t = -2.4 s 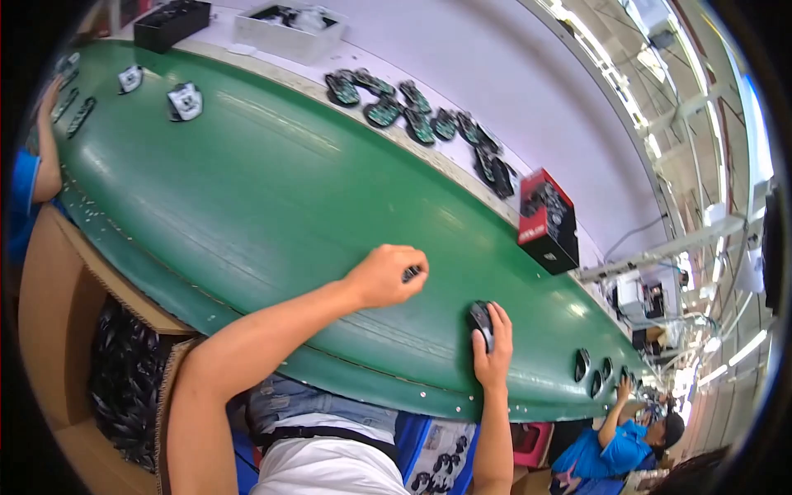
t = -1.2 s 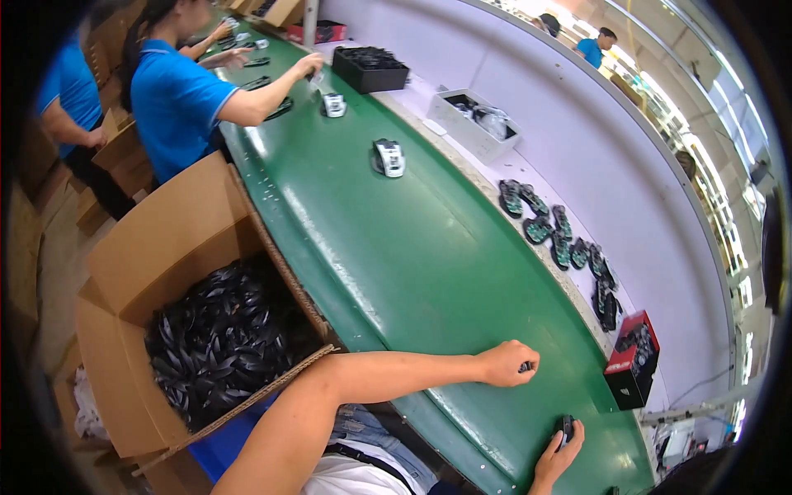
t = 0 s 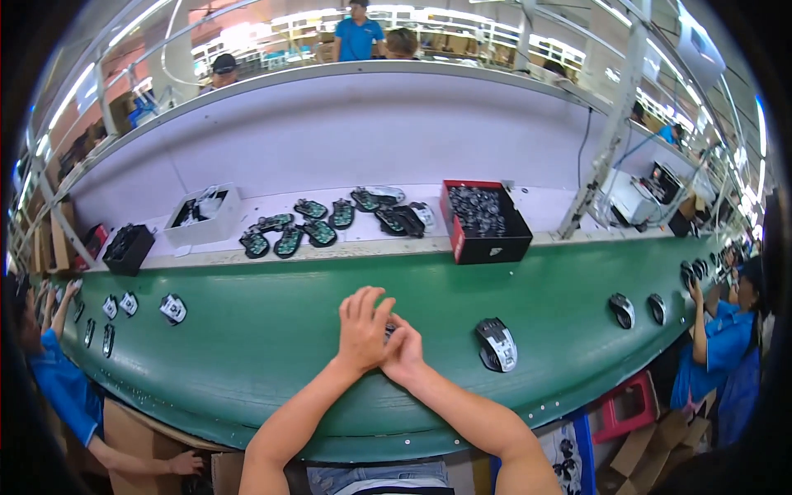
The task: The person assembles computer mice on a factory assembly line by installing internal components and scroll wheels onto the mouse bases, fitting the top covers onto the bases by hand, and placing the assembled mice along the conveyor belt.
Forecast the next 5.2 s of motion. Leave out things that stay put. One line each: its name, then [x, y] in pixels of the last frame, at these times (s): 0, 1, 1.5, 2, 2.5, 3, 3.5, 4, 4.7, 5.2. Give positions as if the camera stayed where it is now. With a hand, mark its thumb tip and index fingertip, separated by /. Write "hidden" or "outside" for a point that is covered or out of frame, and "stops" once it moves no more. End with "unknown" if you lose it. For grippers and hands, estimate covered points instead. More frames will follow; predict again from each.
bunch of black scroll wheels: [390, 329] [393, 332] [403, 322] [398, 327] [385, 335] [371, 334] [373, 348] [414, 305] [415, 303] [421, 301]
black and silver mouse top cover: [173, 309] [287, 330] [370, 347] stops
left hand: [405, 330]/[389, 302] [281, 350]/[281, 326] [372, 312]/[370, 308] [399, 355]/[397, 336] [397, 350]/[392, 326] [386, 340]/[379, 324] [384, 351]/[371, 320] unknown
right hand: [395, 316]/[378, 312] [390, 305]/[379, 316] [410, 294]/[390, 303] [409, 309]/[387, 302] [400, 316]/[375, 314] [389, 315]/[354, 315] [377, 322]/[361, 318] [415, 285]/[401, 283] [415, 283]/[403, 282] [423, 281]/[411, 281]

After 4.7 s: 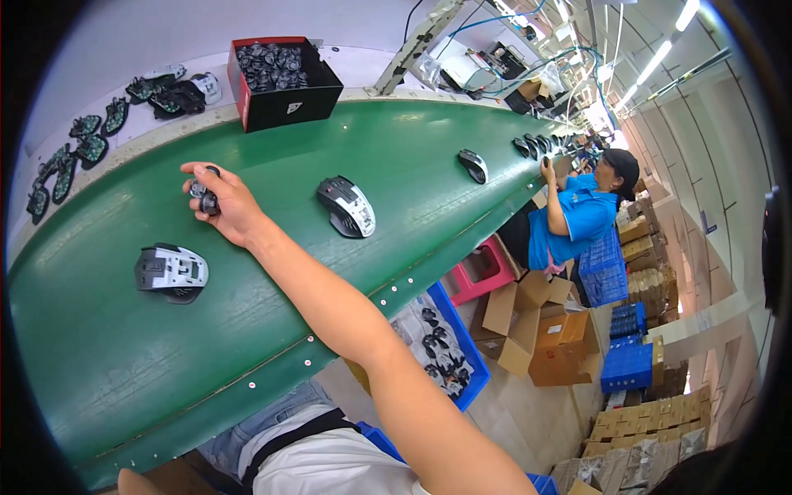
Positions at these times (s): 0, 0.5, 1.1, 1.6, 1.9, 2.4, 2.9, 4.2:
bunch of black scroll wheels: [205, 193] [213, 188] [217, 188] [218, 183] [218, 183] [226, 183] [224, 183] [263, 171]
right hand: [200, 166]/[186, 170] [210, 160]/[196, 165] [213, 160]/[201, 163] [215, 155]/[202, 159] [217, 155]/[204, 160] [222, 155]/[210, 158] [218, 156]/[207, 161] [260, 145]/[250, 148]

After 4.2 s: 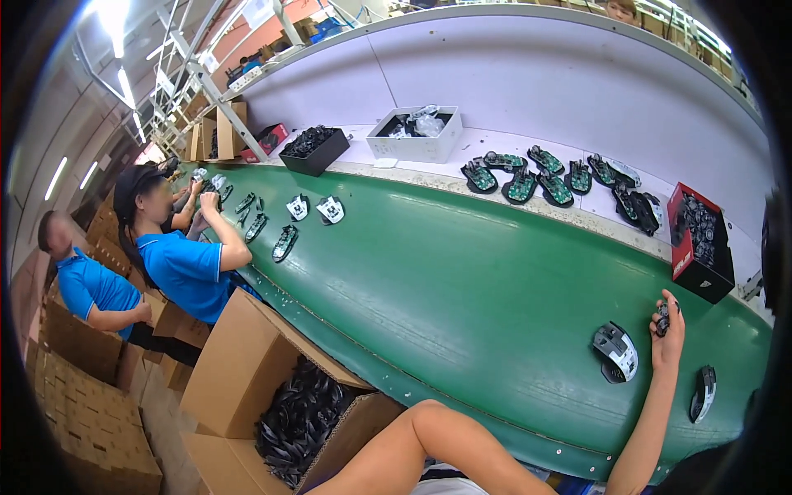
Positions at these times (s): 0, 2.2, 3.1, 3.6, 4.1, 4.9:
bunch of black scroll wheels: [663, 318] [673, 317] [626, 335] [628, 364] [621, 382] [623, 386]
right hand: [674, 298]/[665, 292] [684, 298]/[678, 291] [626, 310]/[616, 308] [642, 334]/[631, 335] [633, 351]/[624, 358] [636, 356]/[628, 365]

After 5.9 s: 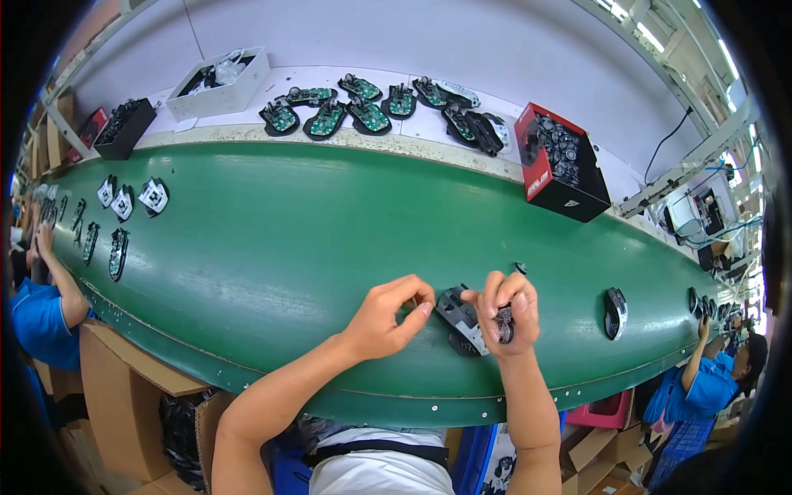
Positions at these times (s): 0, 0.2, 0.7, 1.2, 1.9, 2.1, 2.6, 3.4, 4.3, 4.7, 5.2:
bunch of black scroll wheels: [505, 323] [536, 277] [523, 269] [485, 275] [489, 273] [480, 268] [495, 263] [491, 259] [470, 287] [413, 289] [348, 237]
black and silver mouse top cover: [463, 321] [472, 321] [452, 316] [433, 306] [429, 299] [421, 302] [433, 320] stops
mouse base with green circuit board: [118, 254] [118, 254] [118, 254] [118, 254] [118, 254] [118, 254] [118, 254] [227, 261] [364, 293] stops
left hand: [429, 310]/[427, 306] [444, 334]/[457, 313] [452, 355]/[450, 339] [435, 338]/[441, 268] [433, 317]/[431, 271] [414, 282]/[406, 252] [232, 181]/[215, 162] [249, 276]/[216, 238] [445, 236]/[447, 239] [391, 252]/[431, 275] [343, 205]/[357, 215]
right hand: [523, 294]/[498, 303] [514, 260]/[514, 261] [508, 262]/[515, 254] [487, 250]/[478, 239] [496, 254]/[480, 239] [485, 258]/[473, 235] [500, 245]/[485, 230] [497, 250]/[485, 225] [454, 282]/[459, 259] [396, 290]/[398, 266] [422, 244]/[430, 222]

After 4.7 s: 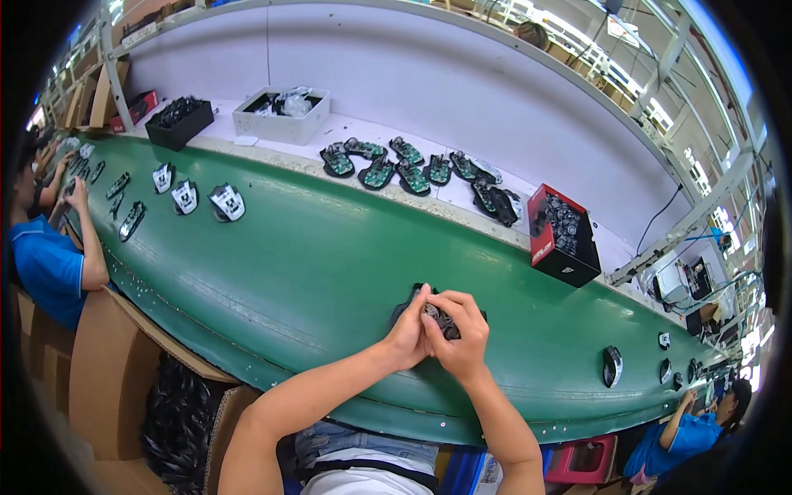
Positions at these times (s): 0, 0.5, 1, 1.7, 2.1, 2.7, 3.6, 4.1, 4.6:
bunch of black scroll wheels: [441, 319] [390, 274] [409, 285] hidden hidden [426, 297] stops
black and silver mouse top cover: [458, 340] [458, 340] [458, 340] [465, 337] [489, 325] [451, 326] [449, 338] stops
mouse base with green circuit board: [405, 311] [405, 311] [405, 311] [424, 318] [450, 334] hidden hidden hidden hidden
black scroll wheel: hidden [457, 281] [438, 297] [443, 298] [443, 298] hidden hidden hidden hidden
left hand: [427, 289]/[454, 312] [391, 247]/[401, 257] [414, 259]/[419, 271] [415, 295]/[416, 298] [436, 329]/[437, 331] [430, 296]/[430, 298] [436, 292]/[437, 295] stops
right hand: [428, 318]/[434, 299] [451, 287]/[460, 271] [437, 306]/[441, 289] [465, 346]/[478, 314] [497, 329]/[498, 304] [458, 336]/[459, 309] [458, 347]/[468, 315] [478, 333]/[475, 312] [473, 331]/[472, 307]

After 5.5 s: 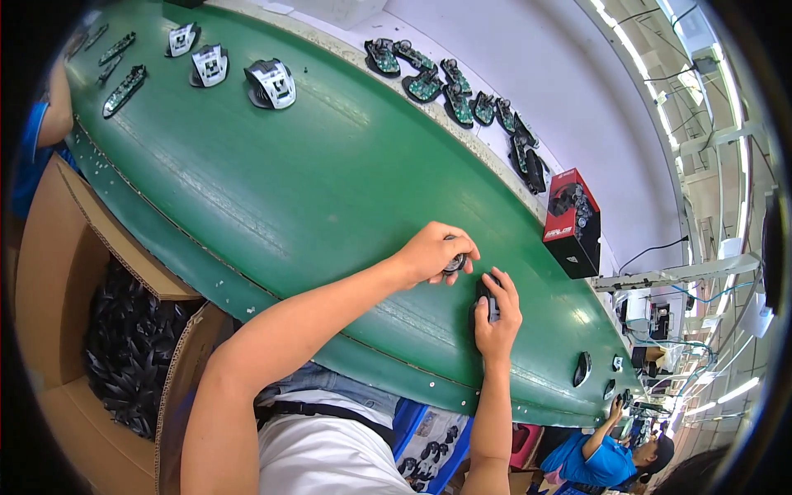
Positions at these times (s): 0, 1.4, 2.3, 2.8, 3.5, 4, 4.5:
black and silver mouse top cover: [489, 299] [523, 337] stops
tiny black plastic piece: [306, 69] [306, 69] [306, 69] [317, 76] [327, 81] [338, 84] [349, 71]
left hand: [469, 244]/[474, 260] [453, 220]/[467, 240] [473, 233]/[469, 251] [452, 220]/[461, 232] [459, 228]/[467, 238] stops
right hand: [485, 301]/[487, 279] [465, 272]/[475, 254] [384, 120]/[371, 109] [341, 109]/[321, 86] [332, 94]/[329, 86] [340, 95]/[344, 91] [360, 73]/[358, 77]

